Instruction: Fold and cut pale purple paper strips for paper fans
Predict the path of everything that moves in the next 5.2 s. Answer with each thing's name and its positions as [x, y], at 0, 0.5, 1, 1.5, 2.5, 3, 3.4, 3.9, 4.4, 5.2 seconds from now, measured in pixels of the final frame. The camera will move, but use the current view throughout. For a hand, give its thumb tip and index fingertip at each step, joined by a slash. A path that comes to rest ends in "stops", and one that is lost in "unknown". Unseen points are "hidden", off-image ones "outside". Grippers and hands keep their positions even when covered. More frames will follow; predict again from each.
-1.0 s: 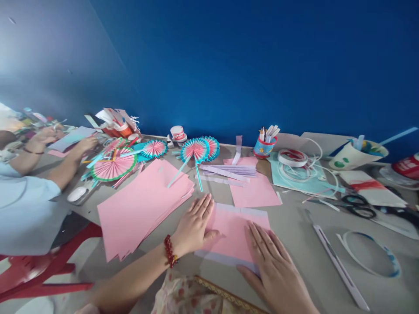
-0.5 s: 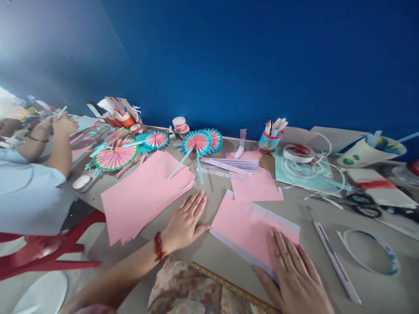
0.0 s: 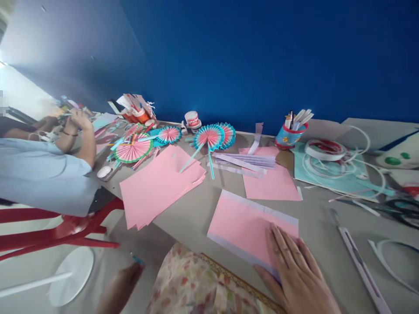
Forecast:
pink sheet with pale purple edge strips: [250, 229] [246, 229] [226, 225] [238, 229] [247, 225] [248, 223] [251, 229] [250, 232] [248, 227] [249, 223]
left hand: [141, 274]/[141, 282] [168, 242]/[172, 222] [203, 234]/[211, 213] [215, 234]/[225, 212] [227, 228]/[232, 198] [228, 231]/[232, 196] [200, 196]/[203, 187] [201, 191]/[201, 173] [224, 220]/[233, 196] [219, 210]/[229, 193]
right hand: [265, 268]/[272, 235] [258, 262]/[268, 233] [239, 251]/[249, 221] unknown

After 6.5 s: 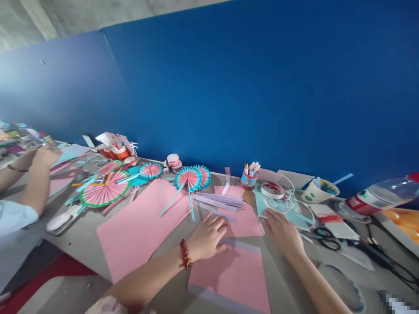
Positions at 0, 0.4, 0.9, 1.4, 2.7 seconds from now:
left hand: [234, 252]/[232, 231] [154, 190]/[158, 187] [148, 187]/[146, 186] [153, 191]/[153, 186] [234, 223]/[241, 223]
right hand: [265, 219]/[263, 213] [265, 222]/[263, 213] [264, 223]/[262, 213] [264, 217]/[263, 213] [273, 217]/[269, 218]

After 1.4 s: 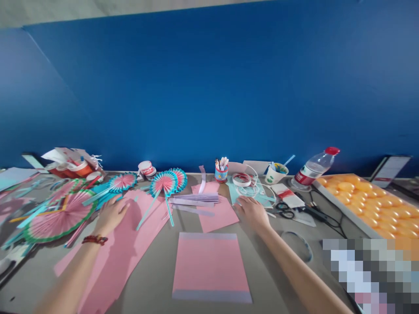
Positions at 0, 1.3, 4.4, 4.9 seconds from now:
left hand: [126, 204]/[127, 199] [209, 217]/[215, 216] unknown
right hand: [237, 205]/[236, 202] [244, 203]/[242, 205] [253, 209]/[248, 206] [252, 210]/[249, 208]

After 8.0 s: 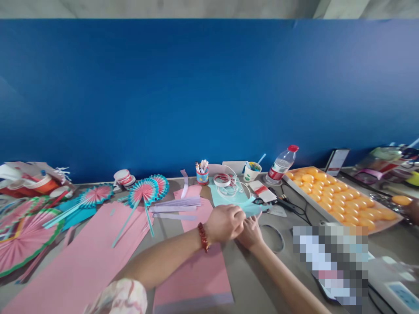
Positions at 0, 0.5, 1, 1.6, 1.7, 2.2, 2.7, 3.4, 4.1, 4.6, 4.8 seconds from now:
light blue paper sheet: [252, 208] [177, 210] [156, 236] [188, 262] [189, 264] [193, 268] [193, 268] [185, 276] [185, 281] stops
left hand: [240, 221]/[239, 221] [174, 194]/[175, 198] [160, 266]/[165, 270] [189, 309]/[185, 313] [185, 313]/[183, 313] [164, 313]/[174, 309] [155, 309]/[165, 305] [159, 255]/[168, 250] [164, 250]/[173, 235] [165, 249]/[172, 235] [165, 249]/[170, 235]
right hand: [232, 222]/[231, 220] [237, 215]/[234, 207] [206, 217]/[202, 214] [211, 254]/[205, 241] [213, 257]/[207, 241] [217, 271]/[212, 264] [218, 274]/[213, 270] outside [207, 249]/[198, 236] [206, 245]/[199, 237] [203, 244]/[198, 235]

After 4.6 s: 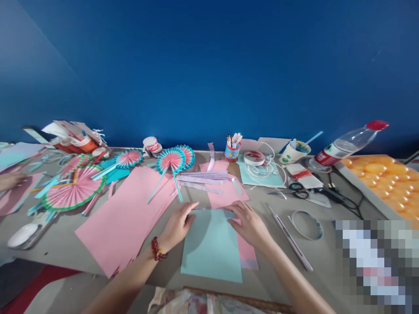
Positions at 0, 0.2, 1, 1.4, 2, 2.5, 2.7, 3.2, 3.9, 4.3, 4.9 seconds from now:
light blue paper sheet: [212, 243] [213, 244] [216, 251] [217, 247] [222, 231] [216, 226] stops
left hand: [193, 214]/[200, 203] [194, 214]/[198, 203] [192, 220]/[198, 215] [193, 217]/[197, 214] [214, 262]/[217, 249] [207, 249]/[205, 255] [202, 250]/[203, 254] [198, 245]/[194, 247] [197, 244]/[192, 248] [197, 244]/[191, 249] [194, 244]/[191, 239]
right hand: [233, 218]/[225, 210] [231, 217]/[225, 208] [236, 223]/[230, 215] [237, 221]/[233, 214] [241, 219]/[240, 199] [232, 257]/[230, 258] [234, 255]/[232, 257] [234, 247]/[237, 255] stops

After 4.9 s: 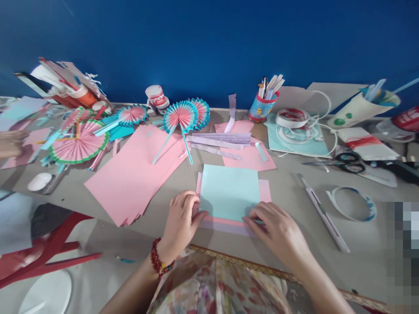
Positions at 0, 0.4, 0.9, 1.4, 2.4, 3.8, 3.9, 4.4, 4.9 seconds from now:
left hand: [203, 209]/[200, 204] [201, 209]/[201, 205] [202, 209]/[201, 206] [202, 209]/[201, 208] [198, 211]/[219, 208] [233, 274]/[240, 222] unknown
right hand: [249, 216]/[254, 224] [248, 215]/[255, 224] [247, 216]/[255, 224] [248, 216]/[255, 225] [252, 217]/[247, 215] [258, 220]/[249, 212] [264, 222]/[255, 211] [255, 238]/[244, 221] [272, 240]/[259, 224]

